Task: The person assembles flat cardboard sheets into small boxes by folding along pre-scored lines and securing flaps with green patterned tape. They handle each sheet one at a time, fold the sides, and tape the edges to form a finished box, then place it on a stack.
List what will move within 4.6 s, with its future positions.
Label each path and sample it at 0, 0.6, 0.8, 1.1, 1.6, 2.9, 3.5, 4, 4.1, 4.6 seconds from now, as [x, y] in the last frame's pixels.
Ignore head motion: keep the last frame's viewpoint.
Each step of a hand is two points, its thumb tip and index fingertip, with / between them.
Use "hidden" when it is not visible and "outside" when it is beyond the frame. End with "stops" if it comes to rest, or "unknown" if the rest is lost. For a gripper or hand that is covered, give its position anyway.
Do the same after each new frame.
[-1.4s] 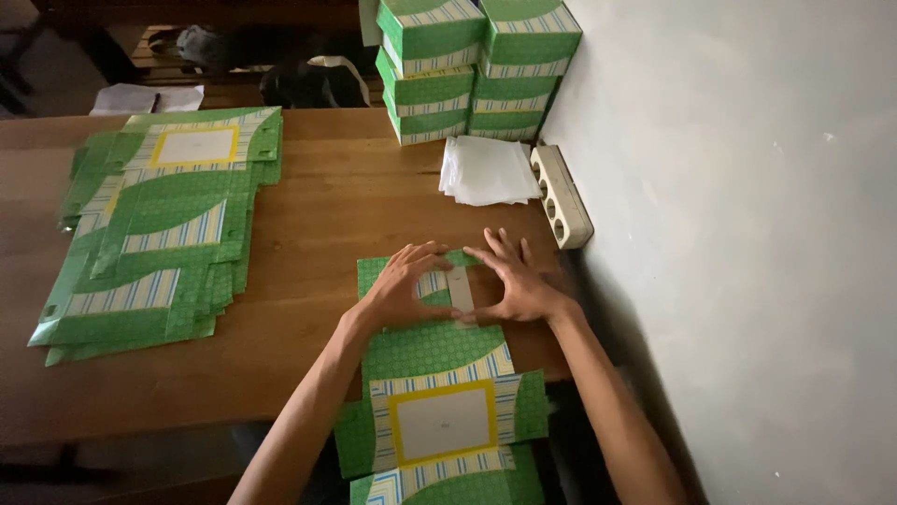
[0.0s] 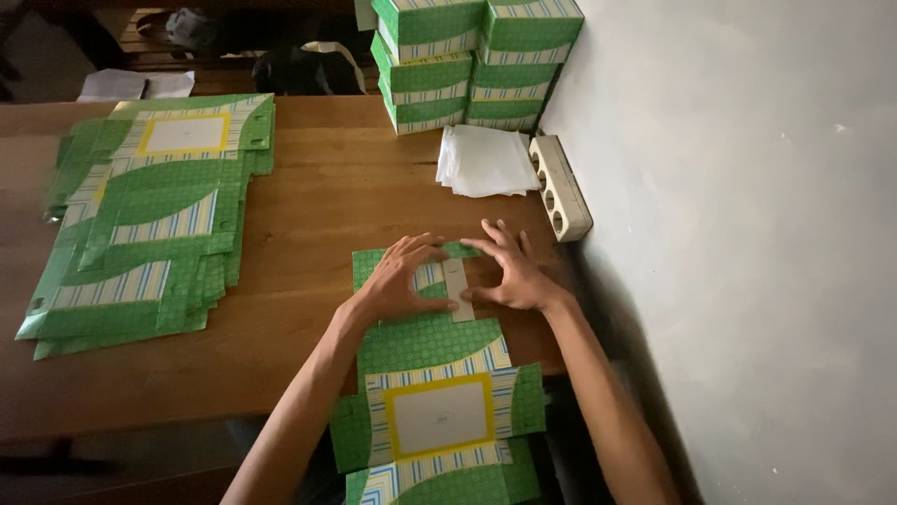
left hand: [457, 311]/[449, 257] [404, 294]/[374, 243] [405, 295]/[369, 254] [388, 266]/[370, 250] [370, 254]/[361, 250] [382, 291]/[370, 240] [390, 334]/[381, 244] [371, 297]/[363, 231] [370, 289]/[362, 228] [374, 302]/[371, 235]
right hand: [461, 299]/[458, 246] [460, 282]/[451, 244] [437, 283]/[405, 248] [427, 287]/[399, 243] [433, 257]/[424, 244] [394, 296]/[392, 279] stops

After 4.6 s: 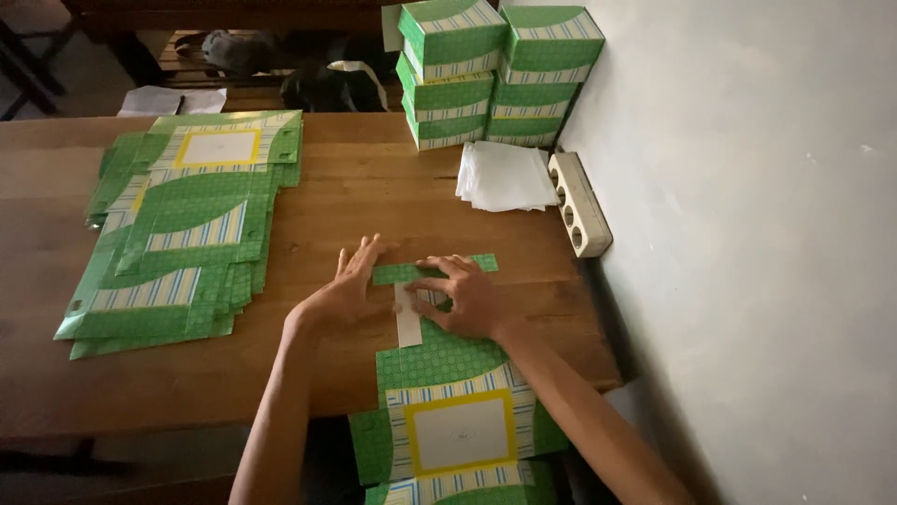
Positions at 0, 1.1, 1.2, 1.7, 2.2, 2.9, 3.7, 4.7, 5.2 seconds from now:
green patterned cardboard box blank: [457, 403] [458, 402] [457, 402] [456, 402] [457, 401] [455, 403] [456, 343] [446, 341] [440, 336]
left hand: [391, 312]/[390, 246] [393, 306]/[400, 247] [390, 300]/[398, 246] [392, 314]/[403, 254] [411, 344]/[411, 261] [406, 313]/[400, 248] [381, 300]/[374, 261] [424, 389]/[434, 396] [470, 385]/[468, 353]
right hand: [413, 307]/[412, 289] [413, 304]/[409, 288] [413, 305]/[410, 288] [416, 307]/[413, 289] [414, 307]/[416, 289] [452, 282]/[446, 265] [525, 264]/[522, 273] [502, 377]/[495, 350] [514, 371]/[521, 338]

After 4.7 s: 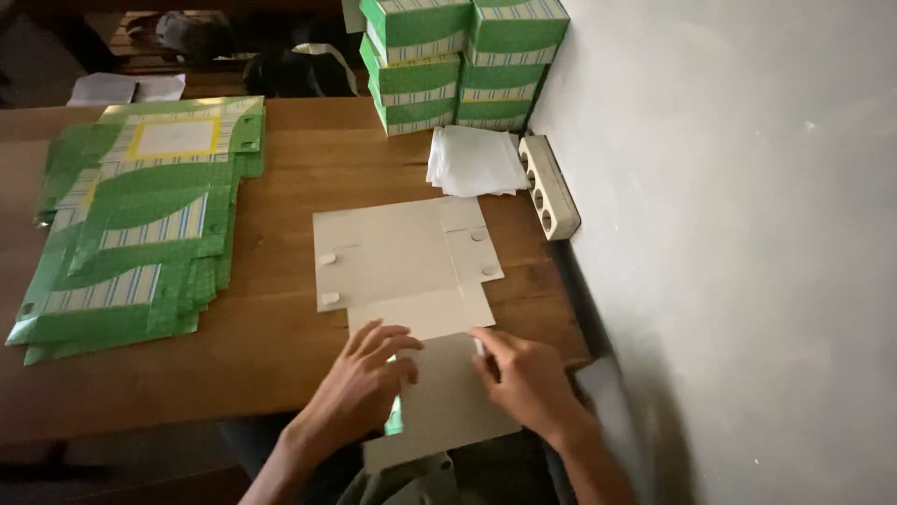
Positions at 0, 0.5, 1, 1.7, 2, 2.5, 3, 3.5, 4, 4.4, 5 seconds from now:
left hand: [400, 374]/[411, 380] [446, 368]/[444, 337] [478, 383]/[458, 315] [478, 382]/[452, 312] [471, 365]/[455, 314] [441, 298]/[434, 276] [440, 288]/[435, 247] [440, 289]/[436, 248] [447, 313]/[441, 252] stops
right hand: [477, 359]/[470, 333] [489, 352]/[495, 320] [485, 337]/[485, 316] [457, 339]/[450, 326] [463, 309]/[461, 282] [453, 291]/[461, 259] [447, 280]/[456, 247] [451, 315]/[451, 246] [451, 322]/[451, 250] [447, 283]/[455, 250] [456, 325]/[449, 249]

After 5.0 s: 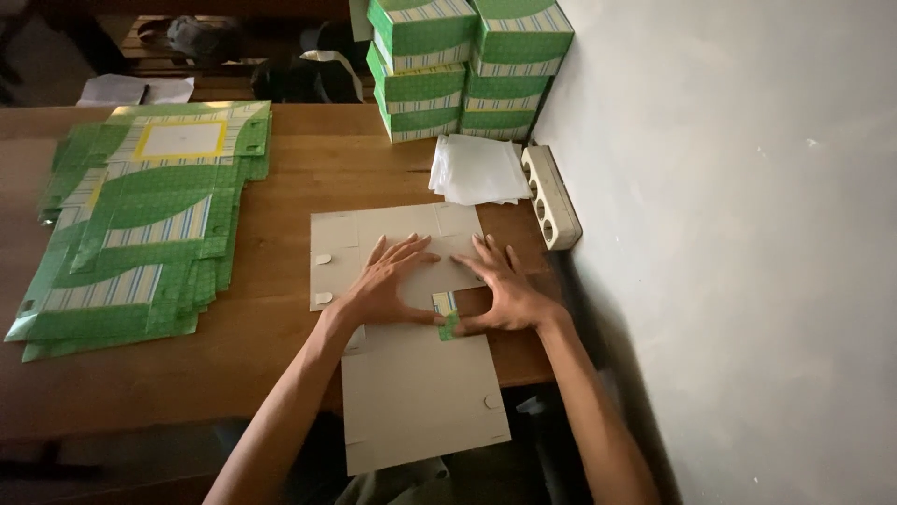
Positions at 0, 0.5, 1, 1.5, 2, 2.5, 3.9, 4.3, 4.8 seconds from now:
left hand: [443, 324]/[440, 260] [443, 324]/[440, 262] [443, 323]/[440, 260] [444, 324]/[441, 260] [443, 323]/[439, 261] [369, 374]/[328, 323] [400, 346]/[360, 319] [368, 331]/[375, 327] [364, 320]/[354, 277]
right hand: [454, 335]/[449, 259] [450, 335]/[450, 258] [444, 304]/[451, 258] [450, 340]/[450, 258] [445, 312]/[450, 256] [451, 336]/[442, 274] [417, 342]/[389, 310] [406, 344]/[376, 319] [404, 350]/[378, 322]

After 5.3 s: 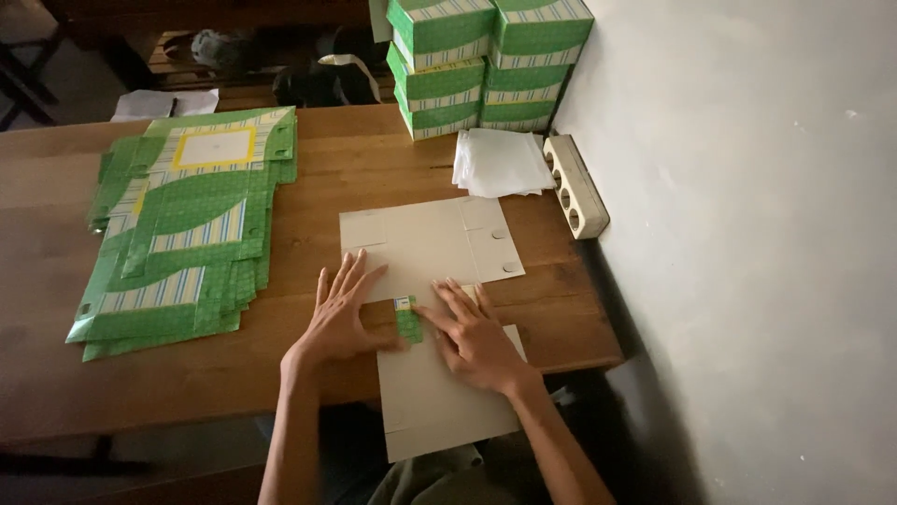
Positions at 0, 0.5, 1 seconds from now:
left hand: [406, 346]/[389, 270] [399, 314]/[369, 256] [402, 324]/[373, 261]

